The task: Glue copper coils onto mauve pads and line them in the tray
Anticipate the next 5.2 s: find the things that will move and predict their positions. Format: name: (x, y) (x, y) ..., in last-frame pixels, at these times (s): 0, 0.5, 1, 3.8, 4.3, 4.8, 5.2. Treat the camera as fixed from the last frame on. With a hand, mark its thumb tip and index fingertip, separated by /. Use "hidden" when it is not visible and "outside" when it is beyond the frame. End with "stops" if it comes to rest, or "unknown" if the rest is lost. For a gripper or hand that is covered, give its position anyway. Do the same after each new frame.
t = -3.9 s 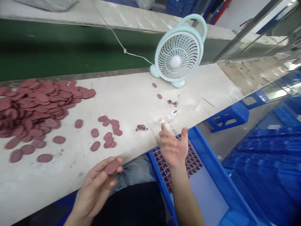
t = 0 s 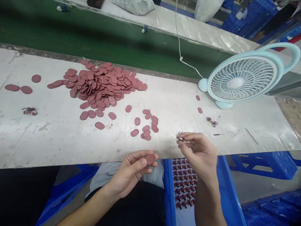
blue plastic tray: (200, 201) (200, 201) (200, 201) (200, 201) (213, 220) outside (207, 218)
mauve oval pad: (150, 159) (150, 166) (151, 168) (195, 223) stops
small copper coil: (180, 138) (168, 162) (168, 164) (194, 222) stops
left hand: (148, 159)/(153, 153) (153, 169)/(152, 160) (156, 170)/(155, 172) unknown
right hand: (180, 143)/(181, 138) (163, 169)/(163, 164) (162, 172)/(163, 167) (203, 197)/(195, 193) unknown

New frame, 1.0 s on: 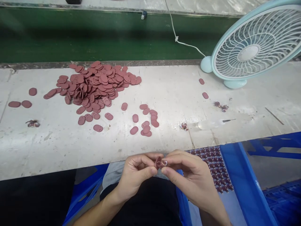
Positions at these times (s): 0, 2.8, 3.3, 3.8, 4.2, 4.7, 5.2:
blue plastic tray: (226, 188) (226, 188) outside outside outside (228, 193) (220, 192)
mauve oval pad: (158, 163) (208, 216) stops
small copper coil: (163, 163) (208, 215) stops
right hand: (163, 170)/(162, 165) (216, 188)/(208, 185) unknown

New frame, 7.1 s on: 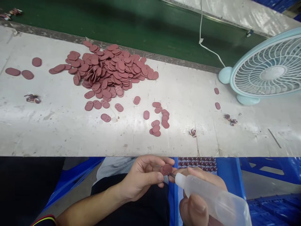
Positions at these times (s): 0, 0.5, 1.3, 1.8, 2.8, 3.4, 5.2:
clear plastic glue bottle: (214, 200) (219, 207) (225, 134) stops
mauve oval pad: (166, 169) (166, 172) (156, 165) (151, 162) (160, 167) (160, 168) (180, 179)
small copper coil: (193, 132) (193, 132) (193, 132) (191, 135) (164, 165) (164, 166) (178, 177)
left hand: (166, 178)/(165, 166) (164, 181)/(164, 168) (152, 170)/(152, 160) (148, 164)/(148, 155) (158, 172)/(157, 167) (158, 173)/(159, 172) unknown
right hand: (197, 195)/(193, 171) (204, 207)/(196, 178) (240, 140)/(230, 128) (197, 138)/(191, 133) (168, 171)/(164, 163) (167, 171)/(168, 171) (180, 178)/(180, 176)

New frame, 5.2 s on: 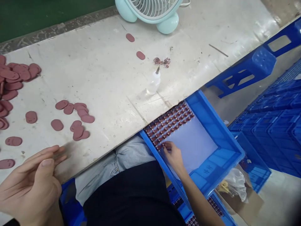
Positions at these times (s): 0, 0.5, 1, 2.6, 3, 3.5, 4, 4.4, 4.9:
clear plastic glue bottle: (154, 83) (154, 83) (154, 83) (154, 83) (154, 83) (154, 83) (154, 83) (136, 114) (35, 194)
mauve oval pad: (79, 132) (79, 132) (79, 132) (79, 132) (79, 132) (83, 138) (76, 141) (56, 171) (75, 174)
bunch of copper coils: hidden hidden hidden (41, 34) (97, 90) (105, 97) stops
right hand: (163, 146)/(164, 143) (162, 145)/(163, 143) (159, 146)/(159, 140) (18, 40)/(28, 35) (80, 93)/(83, 88) (157, 86)/(136, 86) (147, 90)/(142, 86) (125, 103)/(111, 114) outside/(36, 167)

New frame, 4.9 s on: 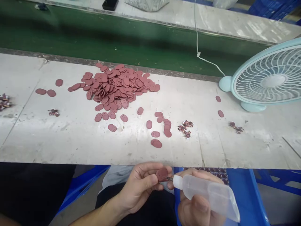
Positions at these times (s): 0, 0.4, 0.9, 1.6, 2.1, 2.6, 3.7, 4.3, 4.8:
clear plastic glue bottle: (207, 193) (199, 192) (205, 197) (212, 143) (215, 141) stops
mauve oval pad: (162, 174) (161, 173) (161, 174) (158, 171) (153, 169) (159, 171) (165, 175) (167, 177) (167, 176)
small copper coil: (187, 134) (187, 134) (187, 134) (187, 134) (189, 135) (169, 177) (170, 174) (174, 176) (173, 176)
left hand: (159, 178)/(162, 167) (157, 176)/(161, 165) (157, 178)/(161, 167) (155, 174)/(158, 164) (150, 168)/(154, 160) (156, 178)/(158, 165) (164, 180)/(162, 184) stops
right hand: (202, 193)/(199, 173) (190, 188)/(192, 171) (205, 195)/(194, 177) (223, 144)/(212, 137) (188, 136)/(191, 137) (170, 184)/(167, 174) (172, 185)/(168, 175) (174, 185)/(173, 179) (173, 185)/(172, 180)

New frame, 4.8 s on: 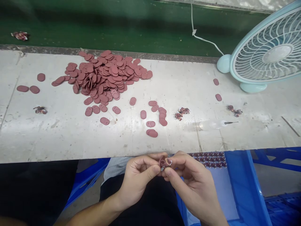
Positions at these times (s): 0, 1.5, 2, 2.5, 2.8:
mauve oval pad: (162, 163) (209, 184) (182, 181) (193, 184) hidden
mauve oval pad: (153, 133) (154, 134) (150, 137) (146, 141) (151, 149)
small copper coil: (167, 162) (210, 180) (182, 180) (193, 183) hidden
left hand: (158, 166)/(159, 171) (153, 141)/(160, 137) unknown
right hand: (168, 171)/(166, 166) (210, 183)/(210, 180) (183, 182)/(181, 181) (199, 180)/(192, 178) (246, 143)/(218, 132)

